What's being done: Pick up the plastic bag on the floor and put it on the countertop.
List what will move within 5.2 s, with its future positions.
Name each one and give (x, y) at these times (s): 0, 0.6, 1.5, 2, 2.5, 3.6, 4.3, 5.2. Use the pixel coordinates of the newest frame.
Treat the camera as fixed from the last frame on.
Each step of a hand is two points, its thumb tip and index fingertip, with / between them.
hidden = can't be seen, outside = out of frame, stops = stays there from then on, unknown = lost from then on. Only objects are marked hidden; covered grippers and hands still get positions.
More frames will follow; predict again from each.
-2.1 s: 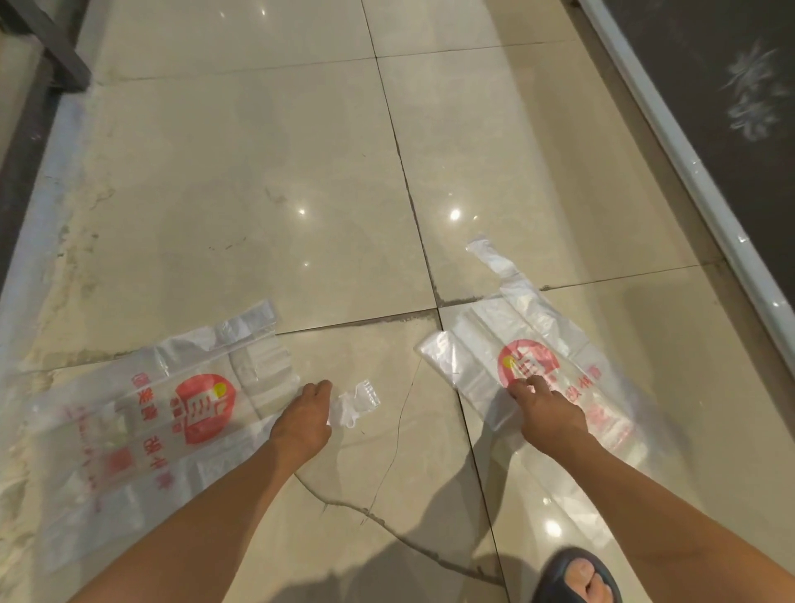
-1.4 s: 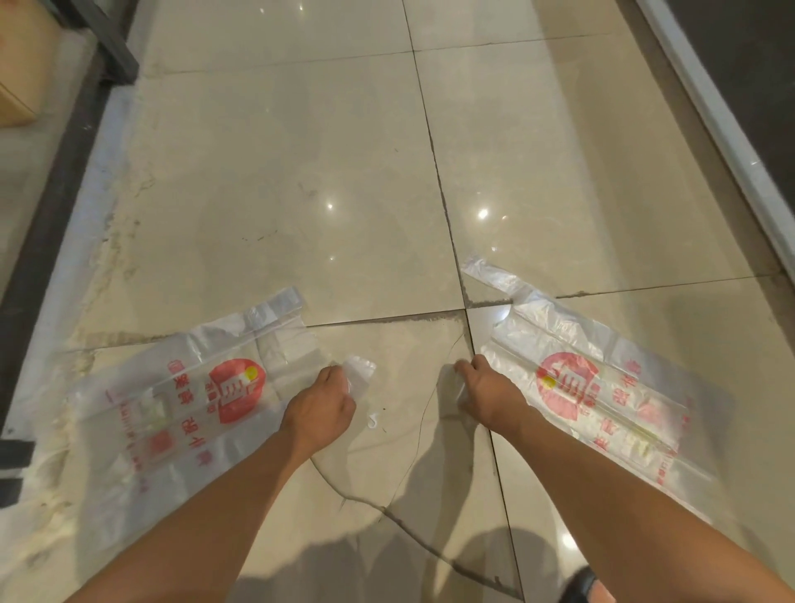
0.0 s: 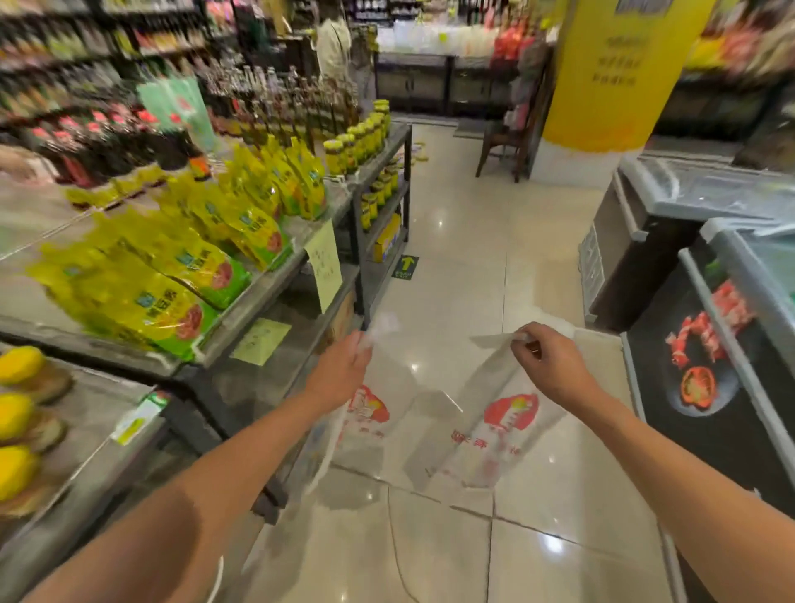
translucent plastic bag with red logo: (497, 429) (436, 416) hidden hidden hidden hidden hidden hidden
translucent plastic bag with red logo: (360, 416) (245, 477) hidden hidden hidden hidden hidden hidden
left hand: (370, 343)/(368, 359) (226, 342)/(239, 350) unknown
right hand: (517, 346)/(516, 348) (414, 294)/(428, 299) unknown

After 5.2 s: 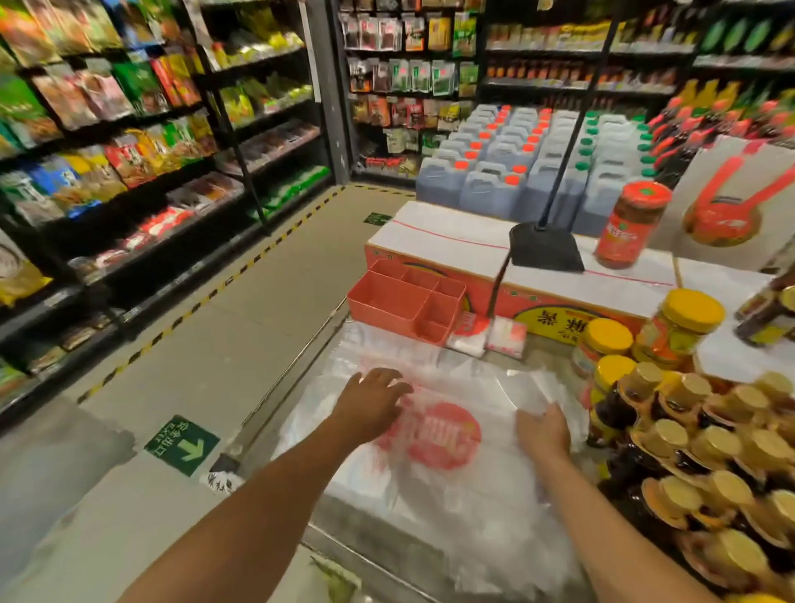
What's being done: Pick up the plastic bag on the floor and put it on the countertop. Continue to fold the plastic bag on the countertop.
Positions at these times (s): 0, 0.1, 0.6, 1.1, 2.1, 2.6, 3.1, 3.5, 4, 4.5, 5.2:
translucent plastic bag with red logo: (441, 448) (439, 450) (417, 432) (412, 432) (405, 434) (404, 435) (396, 433) (386, 459) (394, 449) (395, 452) (389, 452)
left hand: (397, 408)/(408, 389) (394, 425)/(405, 402) (395, 427)/(403, 400) (392, 427)/(395, 395) (392, 425)/(398, 391) (391, 425)/(400, 388) (377, 409)/(384, 390) (366, 444)/(379, 424) (366, 454)/(383, 441) (367, 485)/(393, 434) (372, 444)/(398, 417)
right hand: (520, 416)/(531, 414) (515, 419)/(549, 418) (430, 418)/(435, 400) (426, 423)/(443, 394) (421, 422)/(439, 396) (420, 424)/(438, 393) (418, 417)/(428, 407) (395, 465)/(401, 450) (388, 485)/(416, 443) (402, 473)/(419, 441) (415, 457)/(410, 426)

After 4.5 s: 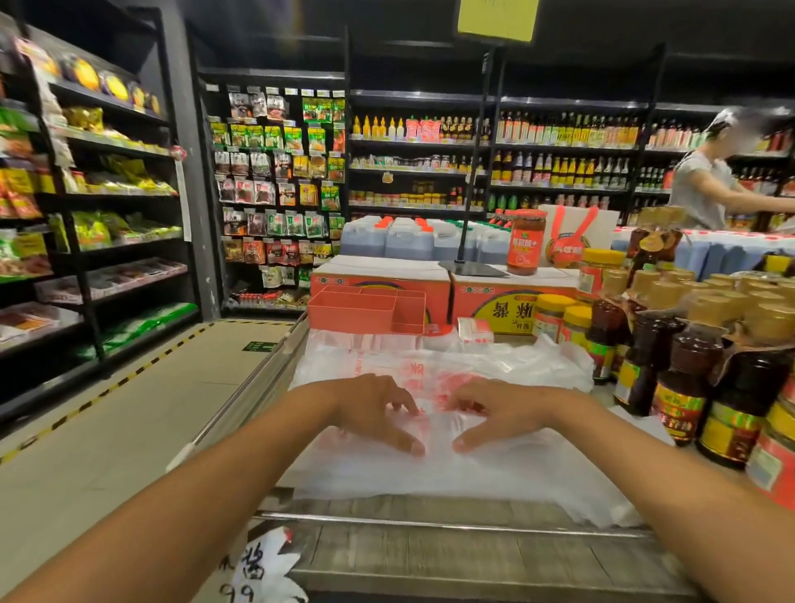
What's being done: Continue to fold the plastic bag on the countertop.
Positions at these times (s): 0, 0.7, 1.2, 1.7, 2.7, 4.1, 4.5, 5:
translucent plastic bag with red logo: (435, 423) (428, 423) (439, 417) (436, 301) (438, 404) (450, 416) (439, 419) (428, 419)
left hand: (426, 452)/(419, 413) (414, 400)/(424, 382) (354, 378)/(364, 373) (304, 201)/(305, 176) (331, 336)/(344, 310) (422, 405)/(416, 376) (421, 406)/(413, 378) (416, 418)/(410, 388)
right hand: (454, 442)/(451, 414) (465, 410)/(444, 381) (493, 358)/(494, 367) (568, 213)/(556, 206) (508, 334)/(484, 332) (505, 382)/(523, 373) (451, 387)/(454, 357) (438, 416)/(441, 386)

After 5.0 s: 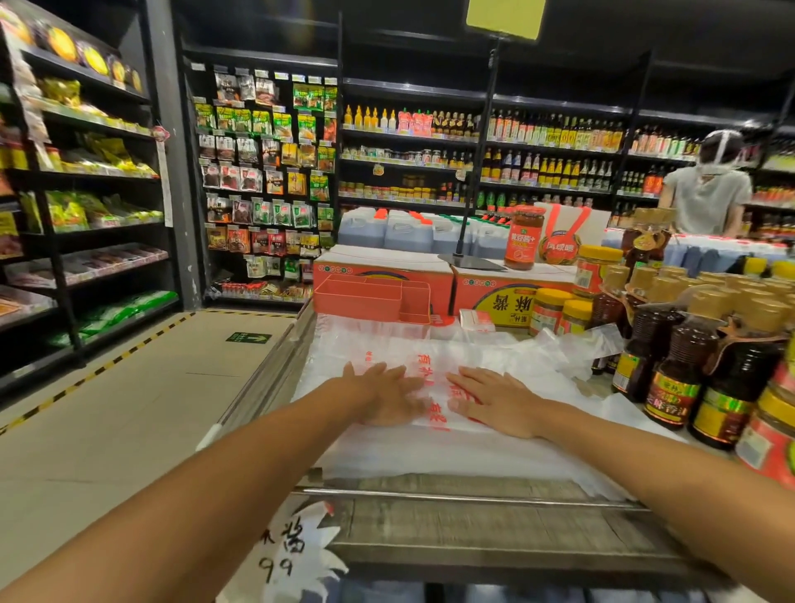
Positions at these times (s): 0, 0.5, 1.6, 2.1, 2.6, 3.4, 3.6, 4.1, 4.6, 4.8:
translucent plastic bag with red logo: (441, 404) (439, 410) (455, 400) (458, 398) (463, 402) (451, 396) (445, 392) (447, 394) (452, 393) (456, 393)
left hand: (432, 402)/(422, 375) (434, 404)/(427, 379) (449, 431)/(448, 415) (447, 436)/(452, 432) (443, 460)/(445, 422) (361, 403)/(364, 368) (365, 400)/(380, 355) (450, 465)/(463, 425) (452, 469)/(463, 428) (450, 471)/(462, 428)
right hand: (451, 401)/(450, 373) (450, 401)/(450, 372) (490, 454)/(462, 423) (494, 443)/(496, 445) (517, 455)/(495, 436) (555, 403)/(535, 390) (552, 413)/(531, 398) (596, 387)/(560, 381) (560, 368)/(540, 360) (470, 447)/(445, 411)

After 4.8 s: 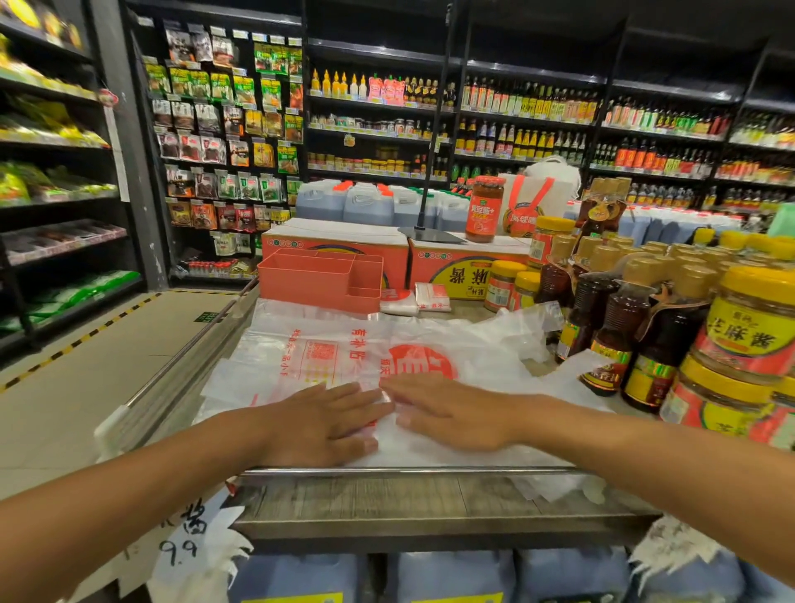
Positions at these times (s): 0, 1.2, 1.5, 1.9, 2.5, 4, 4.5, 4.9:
translucent plastic bag with red logo: (388, 367) (380, 371) (378, 365) (376, 367) (377, 348) (383, 363) (380, 360) (379, 348)
left hand: (376, 444)/(394, 402) (319, 416)/(336, 389) (355, 392)/(348, 390) (339, 400)/(345, 386) (321, 349)/(331, 319) (353, 375)/(356, 356) (324, 357)/(325, 356) (320, 343)/(330, 316)
right hand: (397, 420)/(378, 385) (427, 427)/(405, 392) (412, 416)/(405, 393) (428, 398)/(405, 389) (426, 347)/(415, 337) (414, 372)/(407, 364) (436, 361)/(426, 361) (428, 347)/(424, 340)

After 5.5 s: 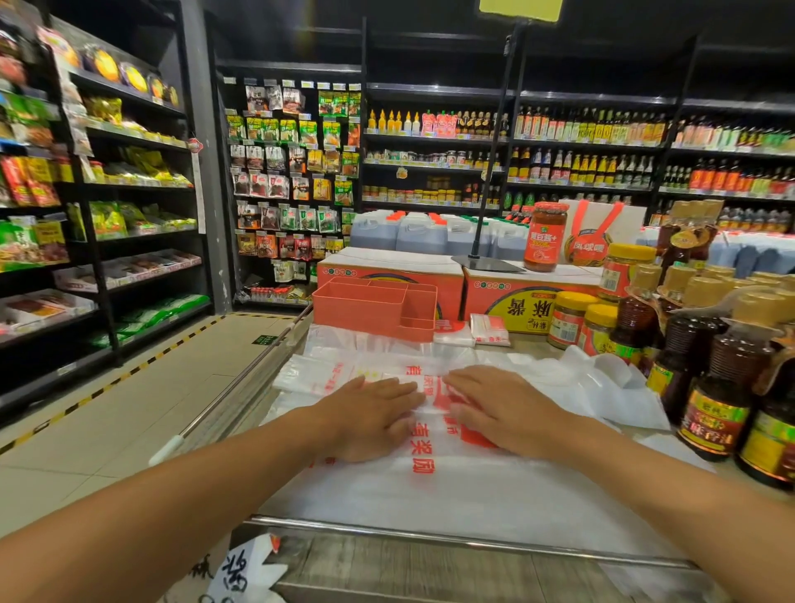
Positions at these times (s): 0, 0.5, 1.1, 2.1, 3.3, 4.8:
translucent plastic bag with red logo: (432, 388) (421, 393) (409, 384) (462, 158) (478, 423) (477, 405)
left hand: (414, 416)/(425, 388) (364, 393)/(359, 370) (374, 395)/(374, 388) (448, 245)/(399, 229) (467, 452)/(475, 446) (456, 441)/(465, 441)
right hand: (449, 402)/(445, 378) (447, 426)/(444, 387) (415, 408)/(424, 383) (436, 100)/(432, 114) (468, 350)/(477, 350) (493, 421)/(484, 429)

